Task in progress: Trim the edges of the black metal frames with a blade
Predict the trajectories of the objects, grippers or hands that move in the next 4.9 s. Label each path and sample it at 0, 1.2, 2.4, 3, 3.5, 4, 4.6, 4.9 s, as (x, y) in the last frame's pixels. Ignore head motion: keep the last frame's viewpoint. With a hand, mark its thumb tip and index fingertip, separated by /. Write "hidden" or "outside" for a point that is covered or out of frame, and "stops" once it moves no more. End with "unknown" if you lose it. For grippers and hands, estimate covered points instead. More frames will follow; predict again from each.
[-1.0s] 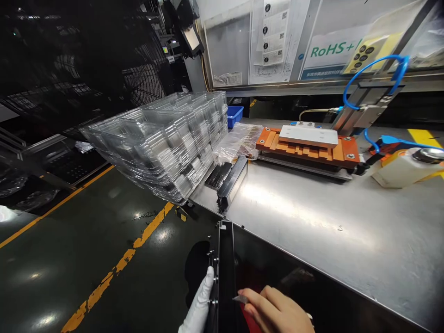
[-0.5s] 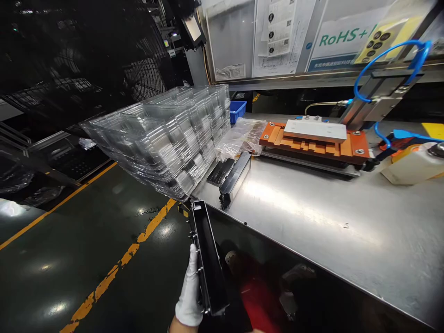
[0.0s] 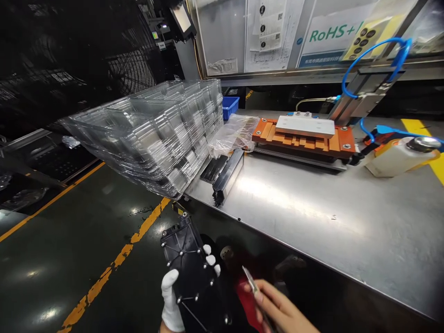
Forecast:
black metal frame with window: (194, 276) (235, 298) (233, 293) (231, 288) (228, 287) (209, 274) (205, 277) (207, 278)
slim silver utility knife: (255, 291) (272, 290) (277, 262) (271, 282) (265, 301) (250, 293) (246, 303) (258, 280)
left hand: (177, 269)/(204, 250) (220, 300)/(225, 272) (223, 301)/(226, 263) (218, 305)/(223, 259) (217, 292)/(220, 259) (204, 278)/(222, 251) (204, 273)/(227, 255) (205, 279)/(228, 256)
right hand: (261, 285)/(249, 285) (263, 288)/(273, 301) (272, 270)/(260, 266) unknown

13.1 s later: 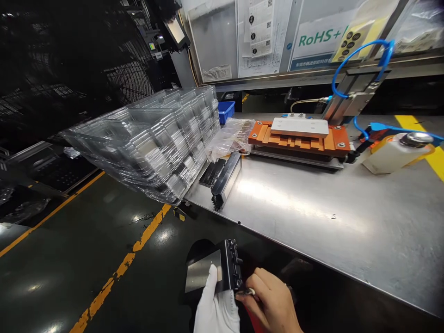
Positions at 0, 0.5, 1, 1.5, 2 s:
black metal frame with window: (212, 271) (185, 286) (187, 280) (190, 278) (196, 265)
slim silver utility knife: (250, 292) (251, 283) (252, 274) (270, 281) (270, 280)
left hand: (223, 267)/(227, 266) (229, 293)/(217, 274) (227, 285)/(220, 269) (228, 289)/(219, 272) (224, 272)/(226, 261)

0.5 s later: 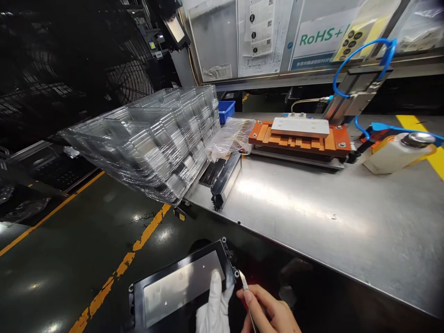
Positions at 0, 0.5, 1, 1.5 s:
black metal frame with window: (184, 287) (186, 280) (189, 279) (195, 265)
slim silver utility knife: (250, 283) (252, 275) (269, 282) (269, 281)
left hand: (228, 293)/(216, 275) (226, 286)/(219, 270) (227, 290)/(218, 272) (223, 273)/(225, 261)

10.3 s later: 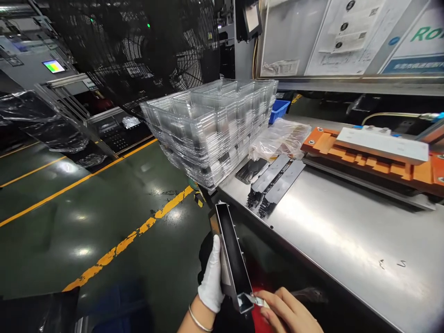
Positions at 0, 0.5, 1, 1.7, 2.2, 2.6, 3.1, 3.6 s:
black metal frame with window: hidden (232, 265) (247, 273) (257, 292) (252, 290) (248, 289) (243, 287) (241, 288)
slim silver utility knife: hidden (279, 289) (268, 297) (283, 271) (275, 272) (287, 286) (264, 296) (283, 284)

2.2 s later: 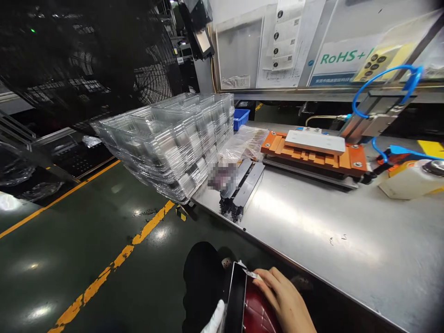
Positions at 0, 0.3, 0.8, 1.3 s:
black metal frame with window: (235, 301) (231, 301) (226, 301) (223, 303)
slim silver utility knife: (254, 276) (266, 286) (245, 304) (259, 286)
right hand: (263, 278)/(260, 271) (269, 287)/(262, 287) (248, 303)/(246, 313) (255, 299)/(251, 300)

